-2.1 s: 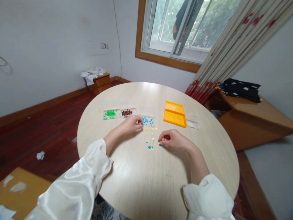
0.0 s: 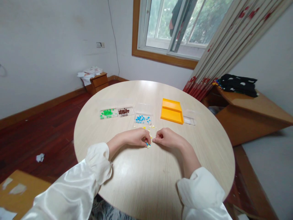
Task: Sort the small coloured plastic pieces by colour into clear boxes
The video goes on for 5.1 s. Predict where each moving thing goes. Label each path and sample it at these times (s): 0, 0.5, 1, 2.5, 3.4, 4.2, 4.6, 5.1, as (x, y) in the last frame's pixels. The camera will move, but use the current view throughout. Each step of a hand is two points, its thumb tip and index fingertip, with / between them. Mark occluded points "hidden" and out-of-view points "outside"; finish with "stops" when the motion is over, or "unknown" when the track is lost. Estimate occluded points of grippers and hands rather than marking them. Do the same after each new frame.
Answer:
small blue plastic piece: (147, 144) (146, 127) (139, 116) hidden hidden hidden hidden hidden
left hand: (145, 146)/(150, 147) (145, 129)/(147, 130) (139, 118)/(140, 116) (145, 146)/(148, 149) (137, 117)/(139, 117) (136, 118)/(134, 122) (135, 118)/(135, 122) (136, 122)/(138, 123)
right hand: (154, 140)/(159, 144) (158, 140)/(161, 144) (157, 137)/(160, 141) (161, 134)/(160, 136) (163, 139)/(164, 140) (164, 136)/(160, 137) (149, 114)/(146, 112) (159, 121)/(155, 120)

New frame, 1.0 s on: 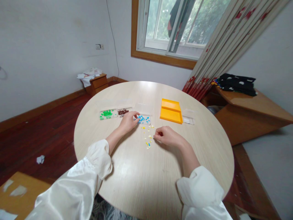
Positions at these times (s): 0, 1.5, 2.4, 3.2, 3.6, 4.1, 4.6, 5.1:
clear box of blue pieces: (144, 118) (144, 118) (144, 118) (144, 118) (144, 118) (144, 118) (142, 112) (142, 110)
left hand: (138, 118)/(139, 116) (145, 146)/(147, 149) (137, 117)/(139, 118) (135, 118)/(134, 122) (135, 119)/(135, 122) (136, 122)/(137, 123) (132, 114)/(133, 114) (132, 113)/(132, 118)
right hand: (156, 137)/(160, 141) (160, 134)/(160, 136) (162, 139)/(163, 140) (163, 135)/(159, 136) (148, 114)/(145, 113) (158, 121)/(155, 120) (148, 116)/(147, 117) (160, 119)/(157, 118)

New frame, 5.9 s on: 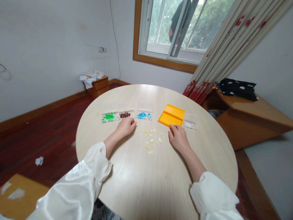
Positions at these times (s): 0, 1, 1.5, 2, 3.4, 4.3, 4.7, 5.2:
left hand: (135, 123)/(134, 126) (136, 132)/(136, 133) (138, 136)/(140, 137) (144, 132)/(145, 131) stops
right hand: (170, 131)/(169, 125) (159, 135)/(158, 138) (159, 133)/(155, 133) (157, 133)/(154, 134) (157, 134)/(156, 136) (159, 133)/(156, 134) (157, 131)/(154, 133) (156, 133)/(154, 134)

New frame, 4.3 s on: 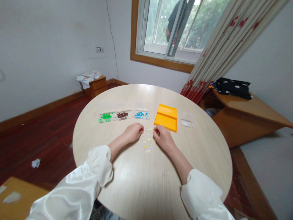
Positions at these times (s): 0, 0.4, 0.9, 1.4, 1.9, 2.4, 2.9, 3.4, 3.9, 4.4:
left hand: (141, 131)/(143, 132) (142, 130)/(143, 132) (142, 131)/(143, 133) (141, 128)/(142, 130) (138, 127)/(139, 129) (142, 126)/(143, 128) (146, 125)/(145, 127) (148, 127)/(146, 127) (147, 127)/(144, 127) (145, 127)/(145, 127)
right hand: (156, 132)/(153, 133) (154, 130)/(151, 132) (153, 132)/(151, 133) (149, 132)/(147, 133) (144, 132)/(141, 134) (146, 127)/(142, 127) (145, 126)/(141, 125) (146, 127)/(143, 126) (145, 128)/(142, 127) (145, 129)/(142, 128)

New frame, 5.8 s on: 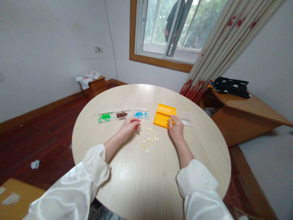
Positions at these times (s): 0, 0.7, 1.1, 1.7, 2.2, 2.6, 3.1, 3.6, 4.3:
left hand: (139, 124)/(140, 122) (142, 136)/(144, 137) (141, 135)/(142, 137) (139, 134)/(141, 135) (139, 132)/(143, 133) (139, 132)/(142, 134) (141, 132)/(142, 134) (139, 128)/(140, 128) (142, 128)/(143, 129)
right hand: (170, 119)/(167, 116) (150, 131)/(148, 131) (150, 130)/(149, 132) (151, 131)/(150, 132) (148, 131)/(148, 133) (147, 132)/(147, 133) (147, 132)/(146, 133) (147, 129)/(146, 130) (148, 128)/(147, 130)

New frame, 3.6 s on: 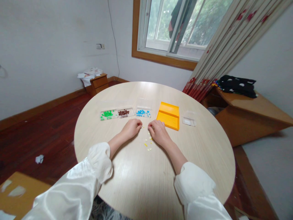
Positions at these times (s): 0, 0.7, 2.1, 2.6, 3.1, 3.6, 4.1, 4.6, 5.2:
left hand: (141, 126)/(142, 126) (144, 126)/(146, 127) (147, 128)/(148, 127) (148, 127)/(146, 126) (146, 127)/(149, 124) (143, 124)/(148, 122) (144, 123)/(149, 122) (144, 122)/(150, 122) (145, 119)/(151, 121)

